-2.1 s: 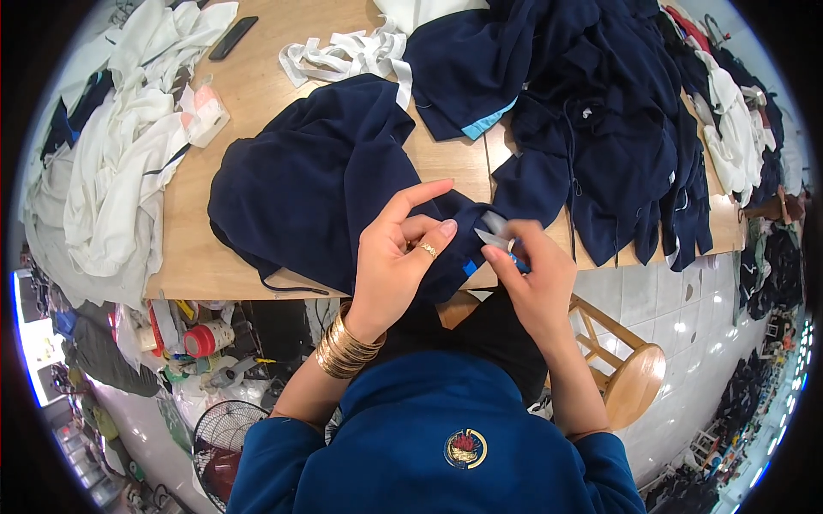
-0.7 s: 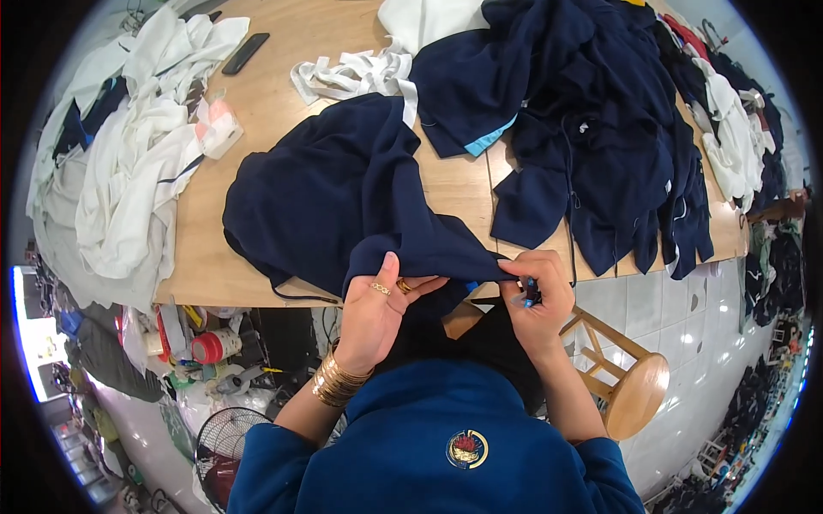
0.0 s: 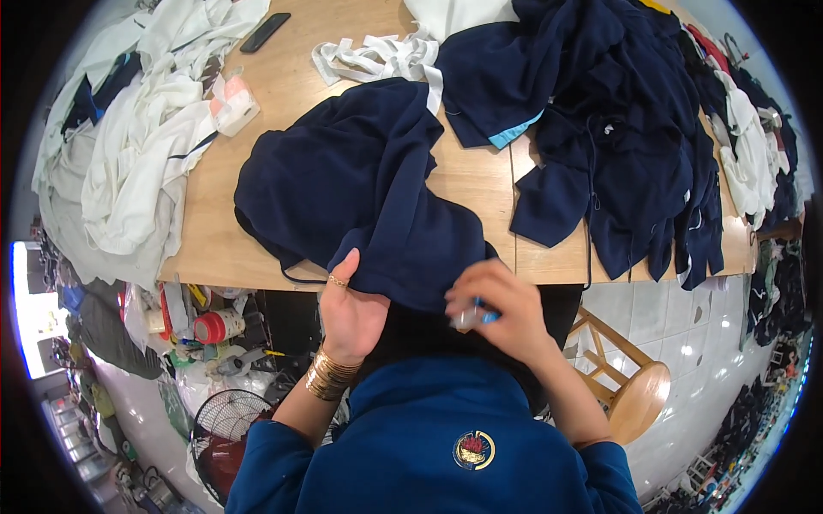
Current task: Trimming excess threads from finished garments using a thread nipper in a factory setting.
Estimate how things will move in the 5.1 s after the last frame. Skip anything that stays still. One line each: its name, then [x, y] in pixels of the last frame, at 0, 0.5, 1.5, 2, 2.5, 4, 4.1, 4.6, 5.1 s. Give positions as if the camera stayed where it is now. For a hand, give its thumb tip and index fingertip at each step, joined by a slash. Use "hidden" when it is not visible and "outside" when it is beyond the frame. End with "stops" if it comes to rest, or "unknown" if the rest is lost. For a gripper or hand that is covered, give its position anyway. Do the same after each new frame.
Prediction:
navy trousers with bright blue stripe: [360, 193] [347, 195] [343, 204] [348, 204] [351, 202] [365, 192] stops
blue-handled thread nipper: [477, 315] [434, 178] [571, 217] [502, 292] [474, 277] [498, 211] [499, 210] [500, 297] [519, 320]
right hand: [471, 304]/[465, 289] [406, 193]/[414, 189] [565, 227]/[557, 259] [463, 287]/[466, 275] [454, 289]/[474, 266] [484, 228]/[483, 200] [482, 224]/[480, 195] [499, 280]/[487, 263] [513, 301]/[507, 286]

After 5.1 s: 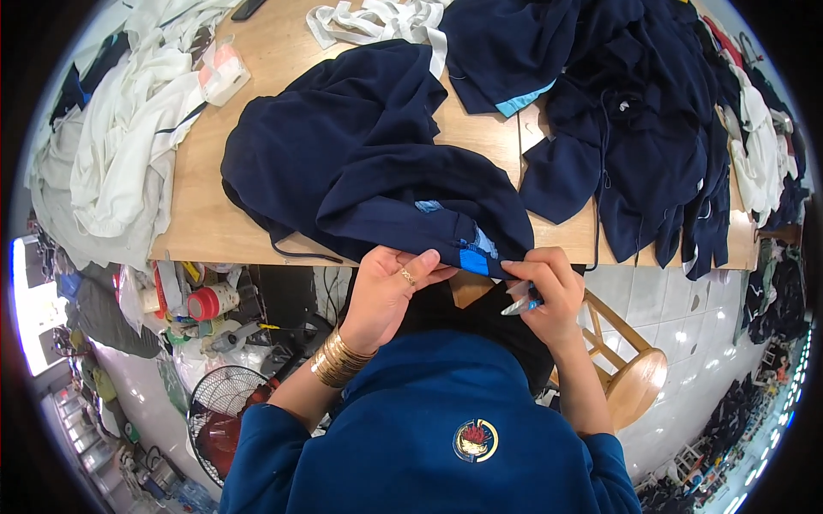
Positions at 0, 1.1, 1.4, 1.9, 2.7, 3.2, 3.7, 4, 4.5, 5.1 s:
blue-handled thread nipper: [523, 301] [524, 294] [513, 283] [507, 281] [517, 281] [509, 279] [506, 278] stops
left hand: [427, 248]/[446, 240] [464, 267]/[461, 245] [473, 274]/[460, 249] [475, 275]/[462, 255] [461, 270]/[470, 266] [463, 277]/[470, 267] [463, 277]/[469, 269] [465, 277]/[470, 265] stops
right hand: [518, 280]/[512, 264] [496, 307]/[514, 270] [492, 295]/[516, 271] [488, 289]/[512, 274] [496, 292]/[523, 269] [491, 290]/[517, 271] [487, 288]/[514, 270] stops

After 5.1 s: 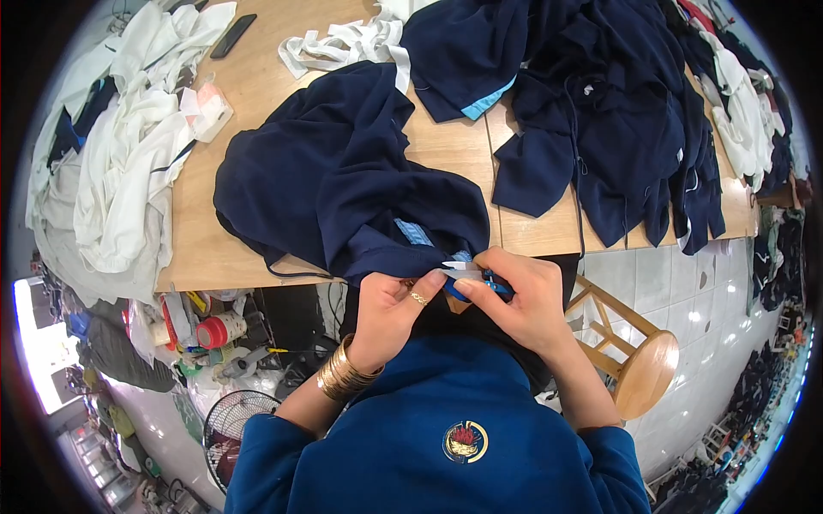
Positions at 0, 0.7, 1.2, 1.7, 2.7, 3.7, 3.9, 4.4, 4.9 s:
navy trousers with bright blue stripe: [345, 175] [344, 175] [344, 175] [340, 175] [341, 176] [344, 186] [344, 186] [330, 183] [360, 189]
blue-handled thread nipper: [476, 275] [471, 274] [471, 272] [474, 275] [487, 257] [568, 188] [508, 218] [461, 187] [485, 285]
left hand: [439, 277]/[447, 264] [437, 275]/[444, 266] [435, 275]/[444, 263] [427, 273]/[436, 265] [436, 281]/[440, 273] [299, 233]/[303, 224] [214, 177]/[204, 171] [414, 248]/[405, 229] [385, 230]/[399, 211]
right hand: [459, 285]/[483, 275] [453, 284]/[482, 276] [456, 283]/[480, 278] [458, 283]/[478, 262] [471, 266]/[483, 258] [541, 195]/[542, 182] [477, 228]/[483, 196] [421, 210]/[421, 179] [446, 290]/[447, 276]

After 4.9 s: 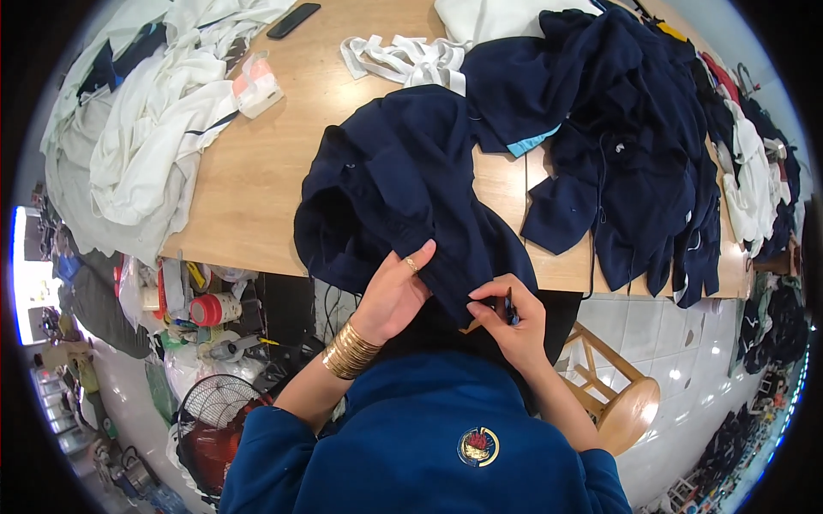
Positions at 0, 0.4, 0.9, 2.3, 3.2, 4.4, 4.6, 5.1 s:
navy trousers with bright blue stripe: [405, 199] [407, 206] [406, 206] [446, 231] [396, 171] [368, 167] [368, 173] [370, 179]
blue-handled thread nipper: [509, 307] [527, 303] [528, 307] [521, 134] [665, 280] [480, 227] [463, 284] [485, 263]
left hand: [427, 241]/[440, 227] [435, 248]/[444, 228] [430, 246]/[441, 227] [353, 254]/[376, 232] [279, 202]/[278, 188] [399, 205]/[401, 189] [424, 225]/[429, 228] [408, 237]/[438, 247]
right hand: [472, 307]/[476, 294] [486, 303]/[496, 298] [486, 309]/[496, 304] [493, 150]/[519, 128] [650, 262]/[646, 259] [478, 216]/[467, 197] [456, 280]/[450, 261] [469, 256]/[478, 232]

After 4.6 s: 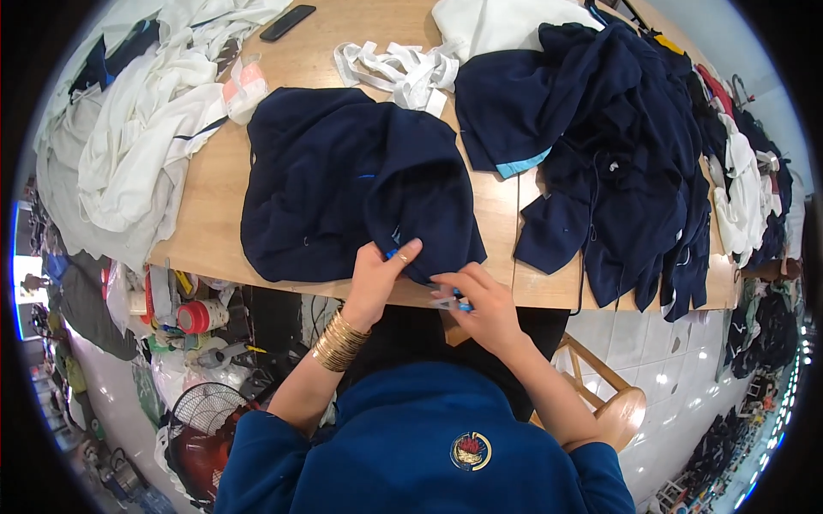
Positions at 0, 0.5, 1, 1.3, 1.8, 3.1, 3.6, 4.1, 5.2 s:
blue-handled thread nipper: [454, 302] [476, 282] [552, 258] [517, 287] [474, 293] [470, 287] [471, 287] [490, 275] [498, 245]
left hand: [416, 242]/[420, 244] [400, 254]/[430, 265] [407, 259]/[422, 254] [428, 276]/[434, 259] [430, 274]/[435, 257] [431, 278]/[440, 266] [432, 276]/[440, 266] [413, 272]/[421, 259] [446, 253]/[446, 235]
right hand: [447, 298]/[442, 279] [461, 274]/[470, 251] [530, 256]/[527, 254] [496, 281]/[504, 267] [465, 301]/[478, 280] [460, 292]/[477, 282] [460, 289]/[478, 279] [472, 281]/[488, 272] [475, 250]/[478, 248]

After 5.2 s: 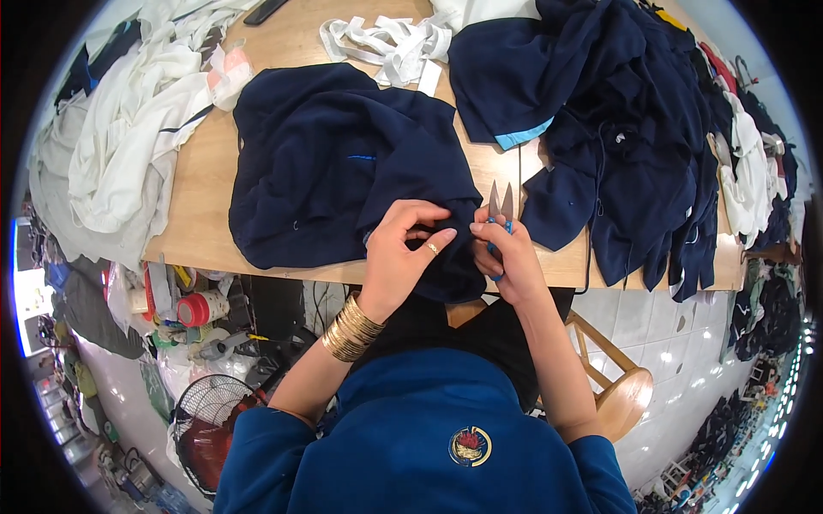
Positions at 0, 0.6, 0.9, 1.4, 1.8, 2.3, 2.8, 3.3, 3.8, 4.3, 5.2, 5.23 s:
blue-handled thread nipper: [499, 221] [502, 226] [508, 224] [475, 239] [412, 170] [510, 236] [517, 258] [513, 256] [500, 278] [511, 256] [471, 265] [471, 265]
left hand: [443, 231]/[443, 211] [438, 244]/[438, 223] [436, 288]/[447, 299] [416, 226]/[431, 219] [441, 245]/[445, 234] [359, 185]/[359, 158] [409, 243]/[431, 236] [409, 248]/[421, 234] [429, 264]/[435, 246] stops
right hand: [475, 226]/[478, 224] [485, 229]/[485, 226] [486, 228]/[489, 226] [447, 243]/[451, 234] [429, 177]/[429, 155] [499, 218]/[490, 235] [506, 246]/[502, 254] [500, 249]/[495, 264] [467, 274]/[471, 244] [473, 259]/[477, 250] [456, 272]/[476, 253] [455, 273]/[476, 253]

